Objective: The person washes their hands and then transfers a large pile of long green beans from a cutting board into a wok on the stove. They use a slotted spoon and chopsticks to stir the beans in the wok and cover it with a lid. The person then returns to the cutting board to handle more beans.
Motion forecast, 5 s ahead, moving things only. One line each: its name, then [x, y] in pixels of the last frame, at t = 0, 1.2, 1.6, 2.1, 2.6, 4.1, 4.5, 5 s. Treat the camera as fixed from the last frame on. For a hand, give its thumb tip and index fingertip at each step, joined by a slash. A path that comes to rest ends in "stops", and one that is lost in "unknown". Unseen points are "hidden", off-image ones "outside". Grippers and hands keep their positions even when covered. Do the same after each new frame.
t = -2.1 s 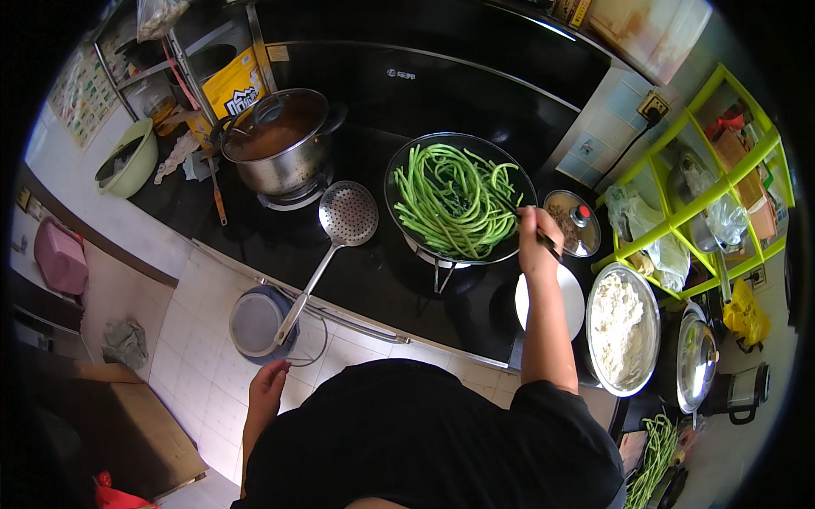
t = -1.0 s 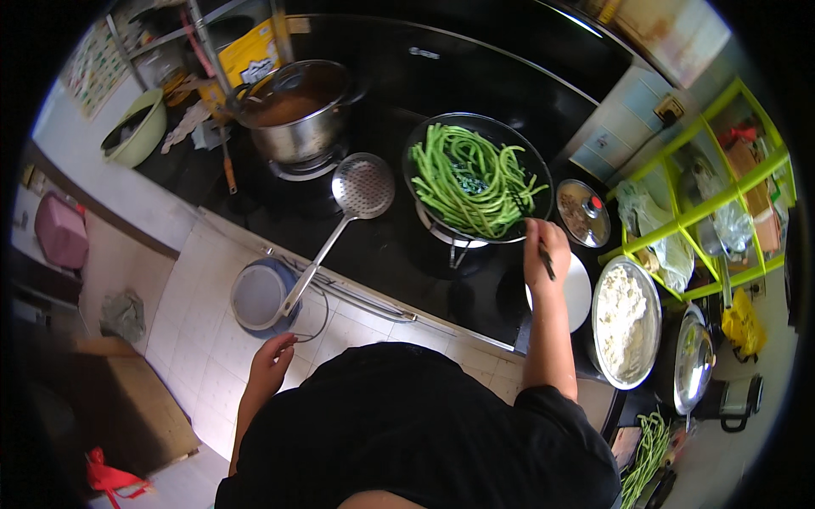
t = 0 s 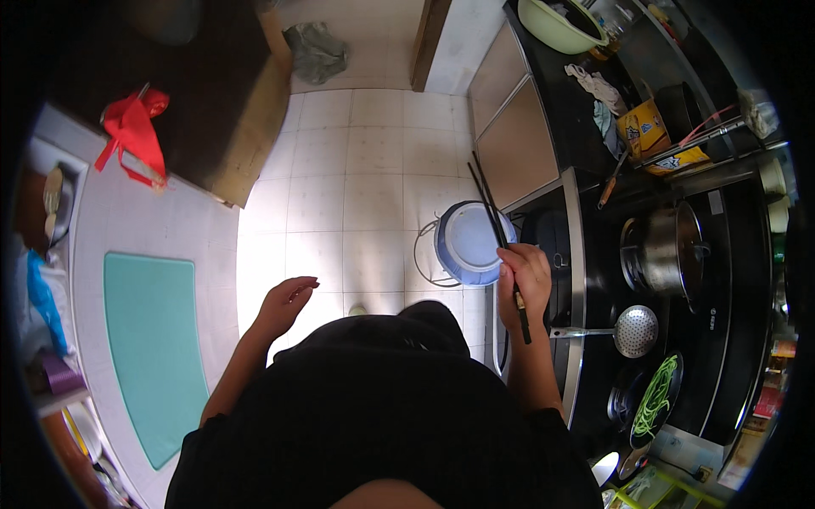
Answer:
black chopsticks: [500, 242] [551, 64] [534, 59] [499, 89] [414, 186] [366, 502] outside [654, 426]
large steel wok lid with wooden knob: [576, 17] [576, 17] [559, 18] [555, 18] [585, 69] [564, 459] [640, 416] [664, 358]
left hand: [312, 290]/[317, 281] outside [570, 7]/[573, 8] [570, 15]/[571, 15] [600, 45]/[611, 52] [583, 442]/[591, 454] [644, 395]/[654, 400] [652, 336]/[663, 339]
right hand: [502, 265]/[504, 254] [546, 60]/[547, 59] [535, 60]/[538, 57] [500, 89]/[503, 91] [437, 174]/[432, 179] outside outside [647, 435]/[652, 431]

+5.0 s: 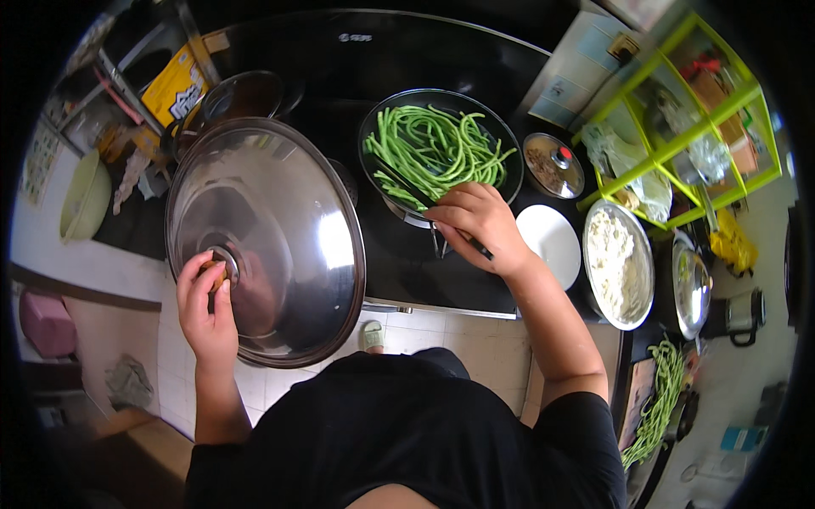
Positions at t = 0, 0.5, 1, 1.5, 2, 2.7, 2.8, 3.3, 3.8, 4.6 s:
black chopsticks: [433, 209] [451, 151] [572, 221] [561, 229] [590, 231] [605, 269] [604, 270] [594, 270] [560, 268] [547, 262]
large steel wok lid with wooden knob: [265, 242] [295, 225] [357, 193] [353, 195] [427, 153] [439, 153] [440, 154] [444, 153] [450, 147] [450, 147]
coiled batch of cooking green beans: [433, 153] [430, 159] [473, 152] [473, 152] hidden hidden hidden hidden hidden hidden
left hand: [222, 284]/[222, 266] [251, 256]/[251, 237] [304, 204]/[307, 182] [305, 203]/[308, 183] [411, 120]/[422, 110] [436, 127]/[447, 119] [436, 129]/[448, 119] [442, 134]/[454, 111] [444, 218]/[453, 196] [432, 279]/[445, 265]
right hand: [448, 223]/[439, 215] [466, 157]/[459, 150] [566, 211]/[555, 207] [557, 221]/[549, 217] [608, 264]/[593, 253] [620, 304]/[607, 292] [618, 302]/[606, 292] [612, 300]/[598, 290] [543, 291]/[551, 275] [531, 291]/[537, 273]

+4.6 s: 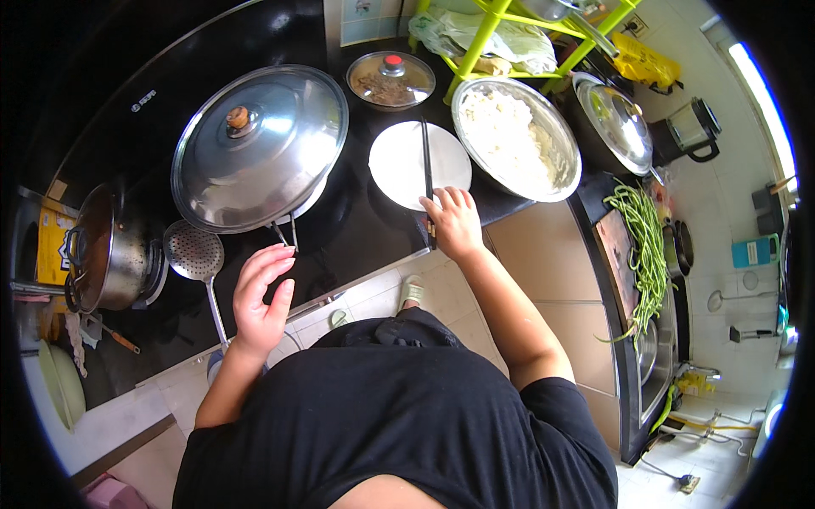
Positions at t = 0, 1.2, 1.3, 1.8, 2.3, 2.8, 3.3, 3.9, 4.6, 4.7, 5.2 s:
pile of raw long green beans: [643, 251] [643, 251] [643, 251] [643, 251] [643, 251] [645, 250] [646, 255] [641, 249] [624, 259] stops
left hand: [291, 280]/[292, 262] [560, 278]/[563, 273] [564, 276]/[567, 271] [600, 256]/[603, 253] [626, 244]/[621, 245] [648, 238]/[643, 244] [645, 243]/[641, 247] [641, 242]/[639, 250] [632, 235]/[633, 246] stops
right hand: [430, 215]/[425, 195] [592, 308]/[601, 297] [595, 311]/[604, 301] [626, 304]/[634, 295] [661, 266]/[666, 259] [650, 260]/[652, 257] [655, 263]/[650, 262] [649, 260]/[649, 255] [637, 247]/[654, 228] [634, 246]/[650, 228] [640, 253]/[655, 231]

